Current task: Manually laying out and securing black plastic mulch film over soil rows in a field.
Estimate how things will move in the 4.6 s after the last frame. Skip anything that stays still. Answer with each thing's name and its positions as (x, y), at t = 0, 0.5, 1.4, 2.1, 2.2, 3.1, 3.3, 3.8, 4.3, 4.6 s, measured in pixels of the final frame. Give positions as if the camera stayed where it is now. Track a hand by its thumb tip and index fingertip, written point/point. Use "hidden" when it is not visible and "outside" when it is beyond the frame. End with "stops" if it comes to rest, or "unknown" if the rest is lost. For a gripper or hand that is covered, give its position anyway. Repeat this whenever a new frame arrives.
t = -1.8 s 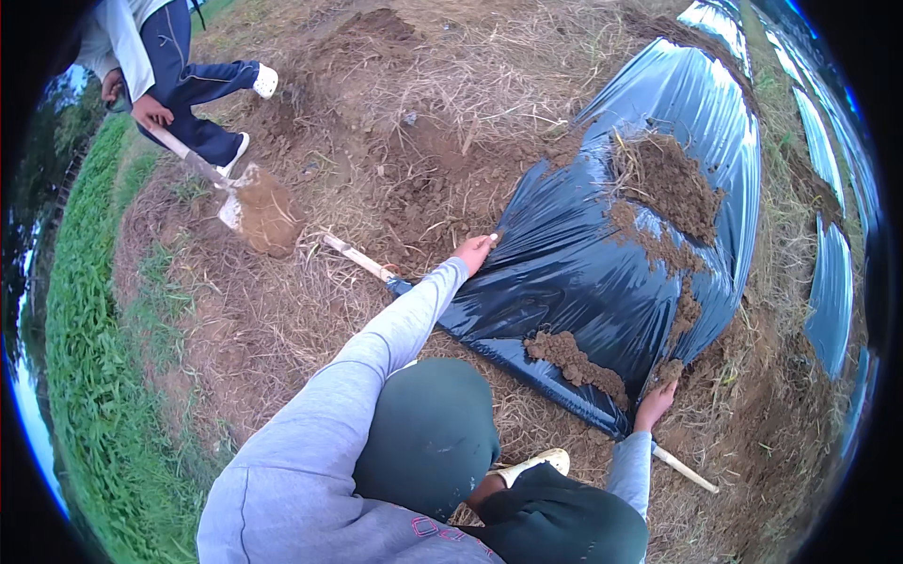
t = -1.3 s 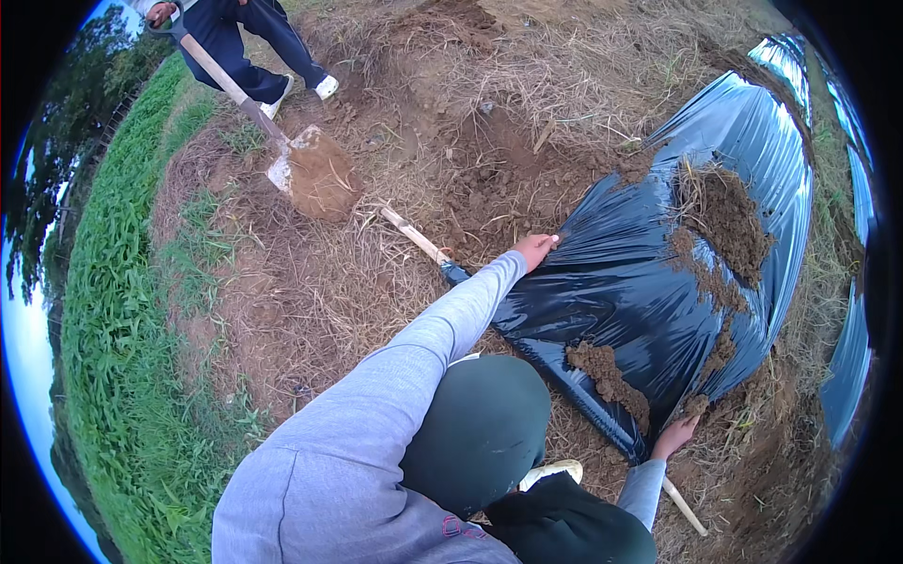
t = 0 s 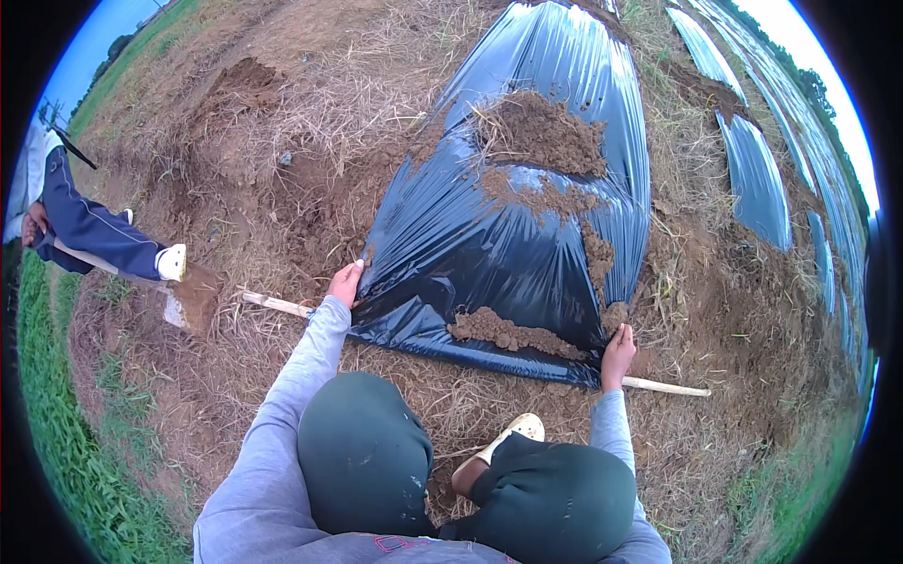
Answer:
left hand: (361, 263)/(368, 268) (371, 260)/(376, 264) (368, 258)/(374, 261) (377, 257)/(384, 265) (380, 257)/(387, 263) (368, 257)/(374, 262) stops
right hand: (623, 325)/(620, 333) (617, 319)/(616, 326) (620, 319)/(616, 328) (616, 321)/(619, 319) (619, 319)/(622, 314) (618, 317)/(614, 326) stops

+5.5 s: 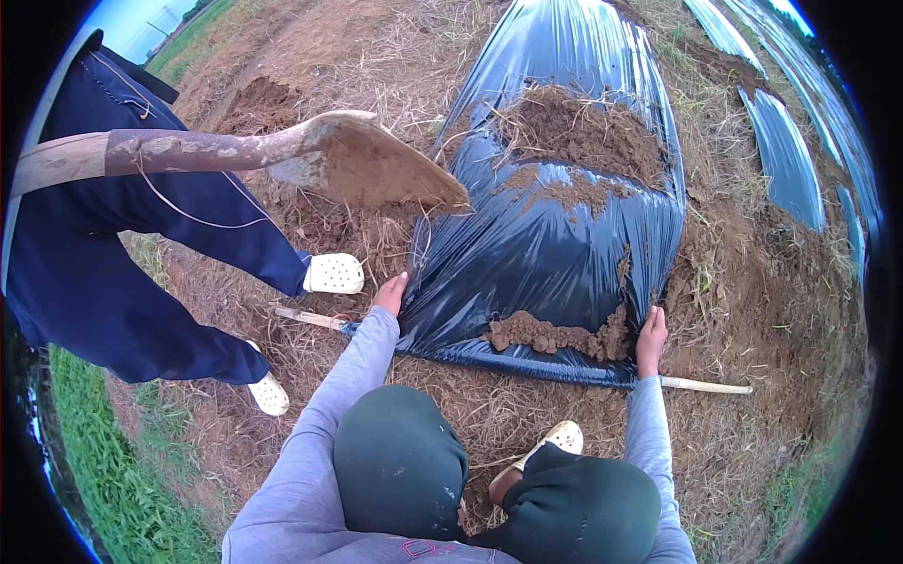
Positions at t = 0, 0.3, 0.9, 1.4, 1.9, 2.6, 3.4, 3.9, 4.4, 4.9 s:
black plastic mulch film: (536, 257) (554, 273) (536, 270) (537, 273) (539, 269) (542, 264) (539, 264) (537, 260) (539, 262) (543, 265)
left hand: (403, 274)/(411, 278) (413, 276)/(421, 285) (392, 268)/(400, 275) (387, 267)/(395, 279) (393, 268)/(401, 276) (376, 259)/(385, 271) (378, 260)/(385, 270) (385, 259)/(395, 268) (421, 247)/(417, 256) (448, 259)/(442, 262)
right hand: (656, 309)/(652, 316) (660, 309)/(656, 314) (664, 310)/(660, 316) (665, 312)/(663, 320) (673, 316)/(668, 321) (671, 318)/(666, 322) (665, 342)/(659, 349) (660, 332)/(653, 339) (655, 310)/(649, 309) (628, 309)/(618, 315)

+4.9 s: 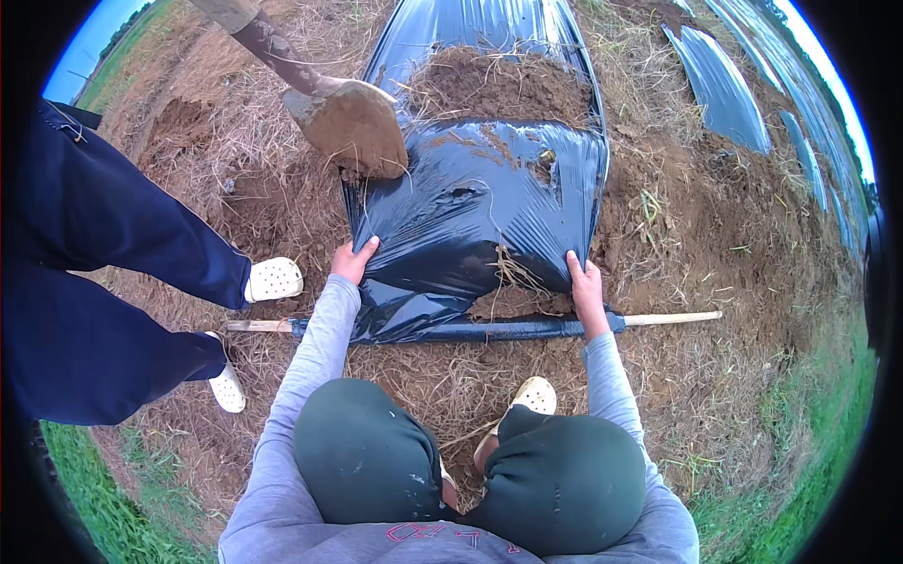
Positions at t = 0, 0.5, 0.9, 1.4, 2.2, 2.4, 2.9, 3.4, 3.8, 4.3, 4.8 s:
black plastic mulch film: (474, 226) (473, 234) (472, 240) (469, 247) (462, 252) (461, 249) (462, 258) (464, 265) (468, 267) (459, 272) (472, 266)
left hand: (376, 240)/(373, 244) (371, 263)/(369, 268) (368, 283)/(367, 285) (364, 312)/(365, 316) (368, 313)/(367, 315) (366, 310)/(368, 312) (366, 311)/(366, 313) (366, 313)/(365, 315) (363, 311)/(361, 309) (366, 320)/(365, 317) (362, 319)/(363, 322)
right hand: (572, 254)/(563, 261) (573, 277)/(565, 283) (573, 288)/(566, 294) (573, 308)/(568, 309) (580, 303)/(573, 299) (579, 303)/(572, 299) (578, 299)/(569, 295) stops

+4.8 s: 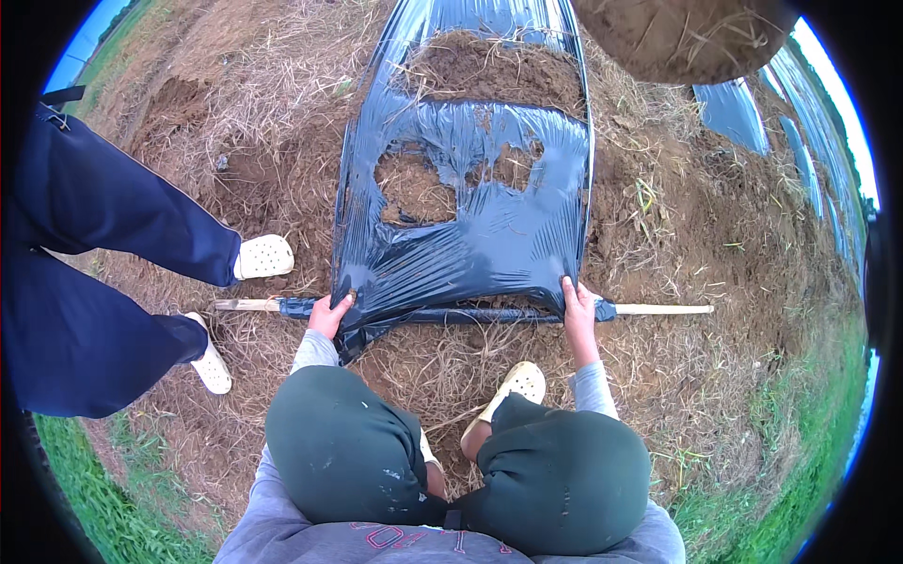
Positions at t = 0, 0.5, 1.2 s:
black plastic mulch film: (463, 247) (453, 268) (452, 359)
left hand: (351, 298)/(351, 302) (343, 298)/(345, 300) (345, 374)/(345, 369)
right hand: (567, 280)/(558, 283) (565, 306)/(557, 304) (554, 384)/(558, 396)

